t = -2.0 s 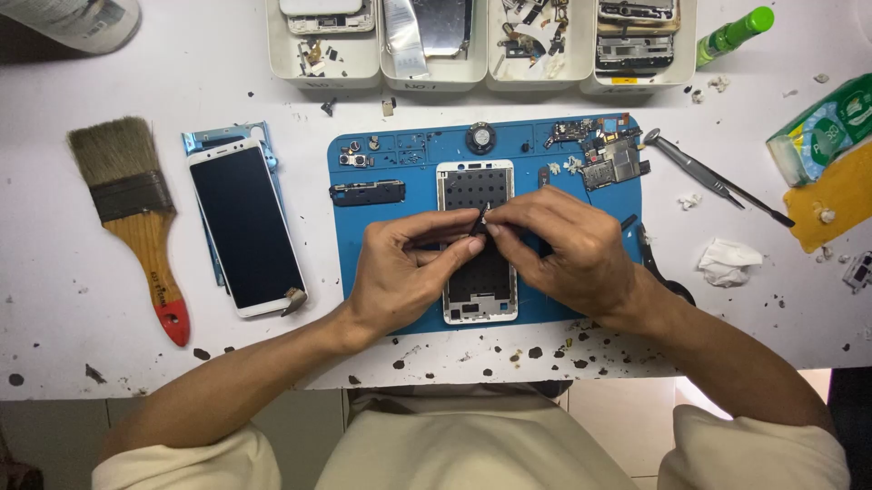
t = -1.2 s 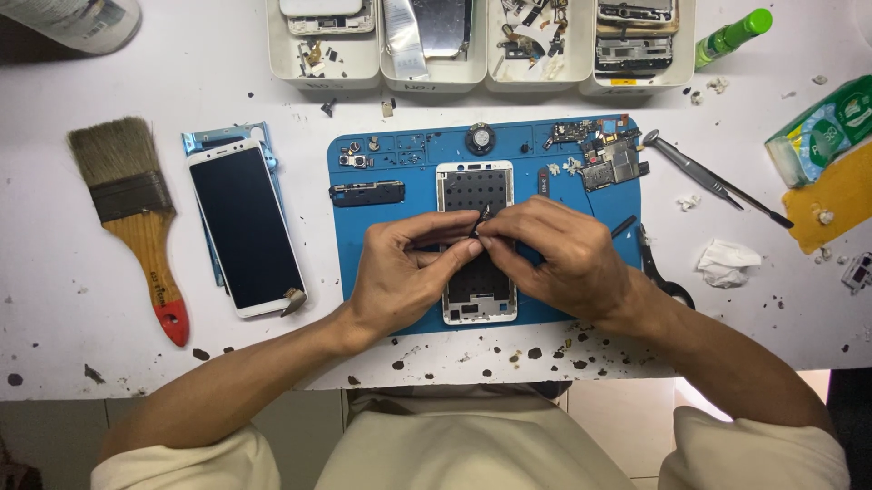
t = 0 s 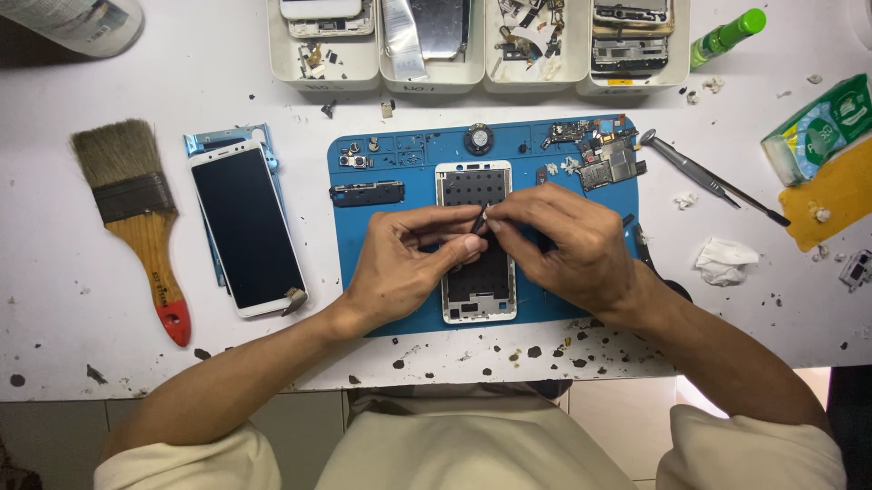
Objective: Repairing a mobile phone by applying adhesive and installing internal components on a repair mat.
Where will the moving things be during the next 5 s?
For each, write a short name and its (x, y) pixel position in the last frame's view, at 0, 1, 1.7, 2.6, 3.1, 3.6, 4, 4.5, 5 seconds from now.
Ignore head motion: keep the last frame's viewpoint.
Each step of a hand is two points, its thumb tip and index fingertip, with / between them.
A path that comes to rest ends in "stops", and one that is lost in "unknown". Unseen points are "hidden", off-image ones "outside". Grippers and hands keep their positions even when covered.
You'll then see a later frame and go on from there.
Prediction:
thin black flex cable strip: (480, 222) (439, 207) (437, 222) (472, 237) (470, 230) stops
small green flip-cap bottle: (725, 38) (725, 38) (725, 38) (725, 38) (725, 38) (725, 38) (730, 41) (566, 383) (553, 395)
left hand: (481, 241)/(481, 205) (439, 238)/(443, 180) (437, 234)/(431, 194) (427, 249)/(439, 229) (356, 280)/(357, 271) (234, 339)/(245, 334) (289, 309)/(269, 309) (570, 412)/(570, 356) (558, 397)/(555, 380)
right hand: (495, 216)/(487, 213) (740, 92)/(744, 81) (689, 215)/(688, 189) (504, 248)/(491, 243) (498, 235)/(492, 222) unknown

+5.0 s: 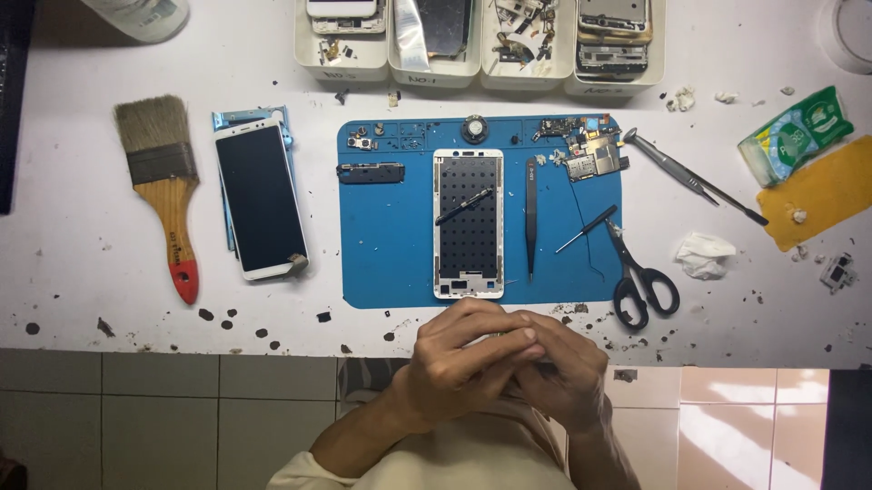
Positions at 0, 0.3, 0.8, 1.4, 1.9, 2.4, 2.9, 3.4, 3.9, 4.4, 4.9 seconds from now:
small green flip-cap bottle: (530, 346) (522, 355) (511, 370) (507, 354) (508, 351) (460, 308) (391, 271) (382, 271) (379, 266) (378, 260) (381, 256)
crumpled white tissue: (704, 255) (704, 255) (704, 255) (704, 255) (704, 255) (704, 255) (723, 279) (736, 282) (741, 287) (704, 245) (702, 252)
left hand: (536, 351)/(533, 335) (531, 361)/(534, 347) (506, 378)/(506, 351) (511, 370)/(510, 329) (517, 365)/(516, 319) (465, 314)/(433, 268) (413, 279)/(378, 240) (406, 279)/(376, 241) (405, 275)/(374, 239) (407, 272)/(372, 227) (412, 276)/(373, 225)
right hand: (517, 341)/(514, 324) (516, 356)/(515, 332) (527, 382)/(511, 342) (528, 371)/(502, 337) (514, 361)/(482, 328) (698, 267)/(769, 242) (725, 265)/(714, 267) (739, 281)/(750, 243) (766, 280)/(731, 280) (714, 256)/(716, 234) (694, 255)/(716, 238)

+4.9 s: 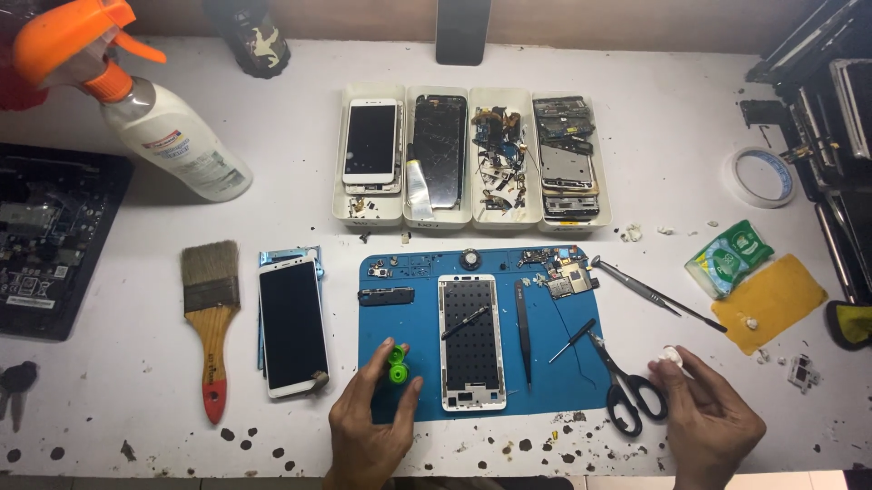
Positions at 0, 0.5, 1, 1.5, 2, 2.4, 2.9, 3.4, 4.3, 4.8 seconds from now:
small green flip-cap bottle: (398, 369) (399, 370) (420, 358) (458, 278) (441, 237) (458, 261) (469, 270) stops
crumpled white tissue: (670, 357) (702, 368) (668, 351) (619, 322) (565, 290) (519, 263) (510, 264) (495, 266) (491, 272) (489, 275)
left hand: (421, 386)/(388, 341) (418, 386)/(389, 341) (431, 380)/(418, 329) (474, 290)/(469, 233) (461, 254)/(444, 189) (477, 276)/(475, 217) (484, 290)/(482, 225) (475, 286)/(478, 236) (456, 263)/(477, 241) (466, 287)/(476, 235)
right hand: (664, 360)/(678, 344) (704, 364)/(686, 361) (649, 360)/(671, 339) (607, 297)/(582, 288) (551, 279)/(555, 257) (523, 270)/(524, 253) (510, 278)/(515, 249) (498, 281)/(499, 265) (484, 277)/(493, 264) (511, 278)/(491, 274)

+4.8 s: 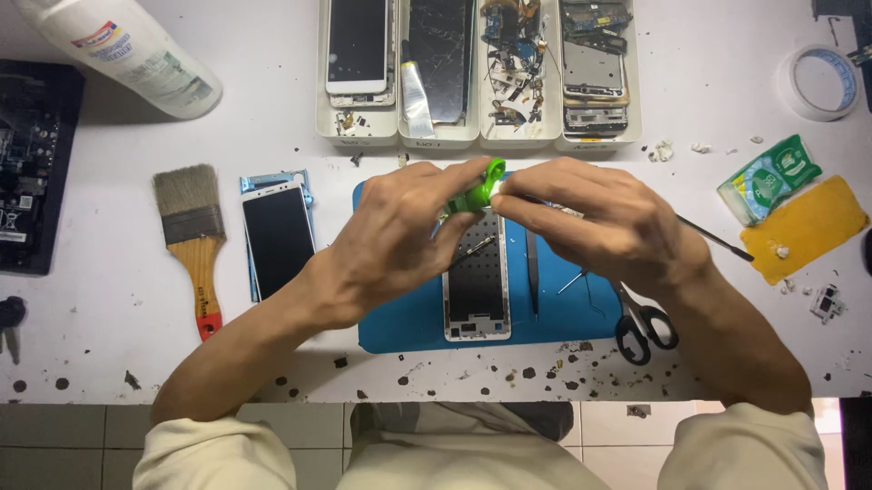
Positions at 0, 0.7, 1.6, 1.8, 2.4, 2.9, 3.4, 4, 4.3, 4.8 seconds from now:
small green flip-cap bottle: (470, 197) (461, 191) (468, 194) (473, 186) (579, 186) (688, 166) (680, 167) stops
crumpled white tissue: (496, 199) (498, 173) (492, 181) (527, 165) (658, 186) (810, 237) (798, 235) (844, 256) (755, 258) (540, 213)
left hand: (468, 213)/(481, 151) (480, 213)/(481, 143) (496, 220)/(493, 146) (493, 207)/(488, 148) (611, 200)/(625, 152) (703, 174)/(738, 155) (708, 176)/(718, 150) (569, 154)/(557, 157) (459, 259)/(463, 223) (469, 258)/(482, 227)
right hand: (522, 202)/(498, 197) (501, 194)/(500, 171) (515, 186)/(496, 178) (542, 167)/(526, 154) (680, 191)/(660, 173) (824, 247)/(827, 231) (813, 244)/(814, 228) (856, 266)/(865, 252) (762, 270)/(763, 251) (549, 224)/(542, 207)

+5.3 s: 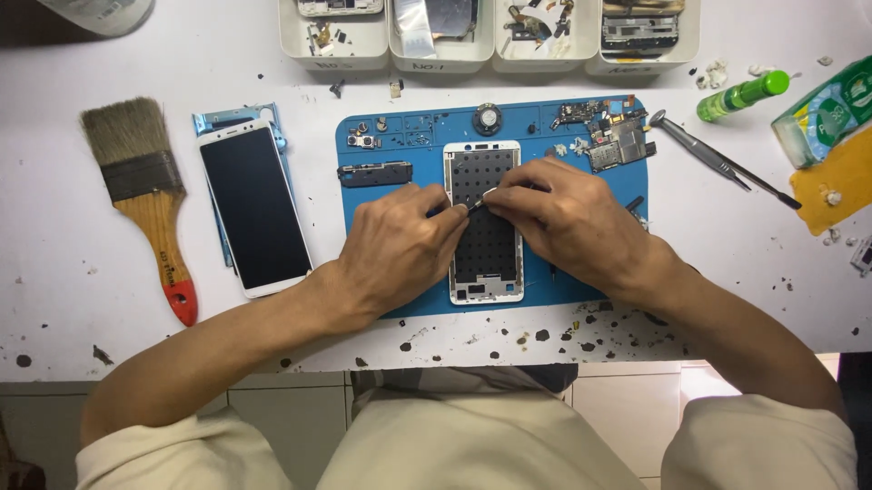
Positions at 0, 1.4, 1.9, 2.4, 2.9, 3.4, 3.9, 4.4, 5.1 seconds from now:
crumpled white tissue: (489, 195) (510, 200) (497, 193) (496, 195) (493, 191) (487, 190) (472, 204) (489, 193) (496, 194)
left hand: (465, 218)/(457, 216) (458, 226)/(454, 223) (468, 231)/(453, 236) (457, 246)/(468, 240) (456, 242)/(467, 241) (456, 239)/(468, 236) (455, 236)/(468, 233) (465, 234)/(463, 225) (450, 218)/(463, 213)
right hand: (497, 209)/(488, 199) (522, 201)/(514, 187) (507, 196)/(501, 187) (507, 199)/(499, 189) (500, 200)/(491, 196) (496, 199)/(489, 199) (486, 207)/(476, 209) (499, 200)/(494, 193) (506, 200)/(500, 193)

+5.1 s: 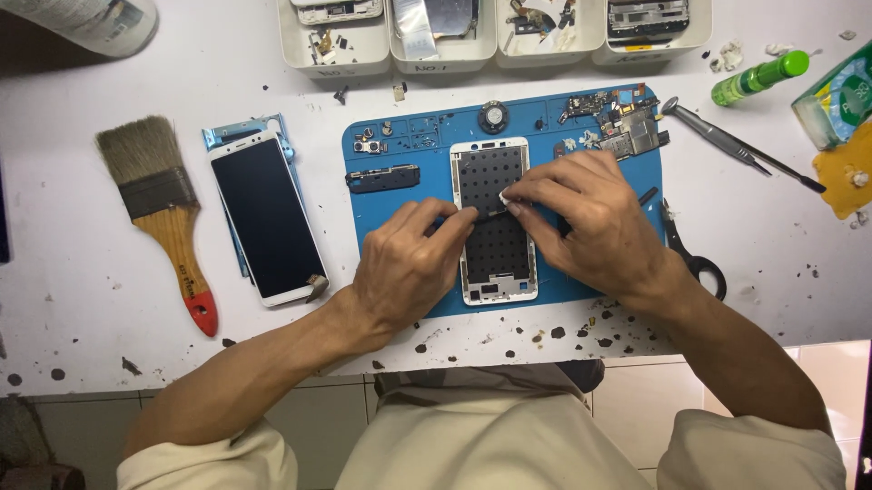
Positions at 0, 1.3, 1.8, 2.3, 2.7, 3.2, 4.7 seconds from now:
crumpled white tissue: (505, 196) (500, 197) (491, 201) (492, 199) (496, 197) (503, 191) (607, 275)
right hand: (516, 202)/(509, 195) (503, 203)/(500, 201) (493, 207)/(493, 206) (495, 207)/(494, 205) (498, 204)/(495, 205) (501, 201)/(503, 200) (611, 282)/(620, 270)

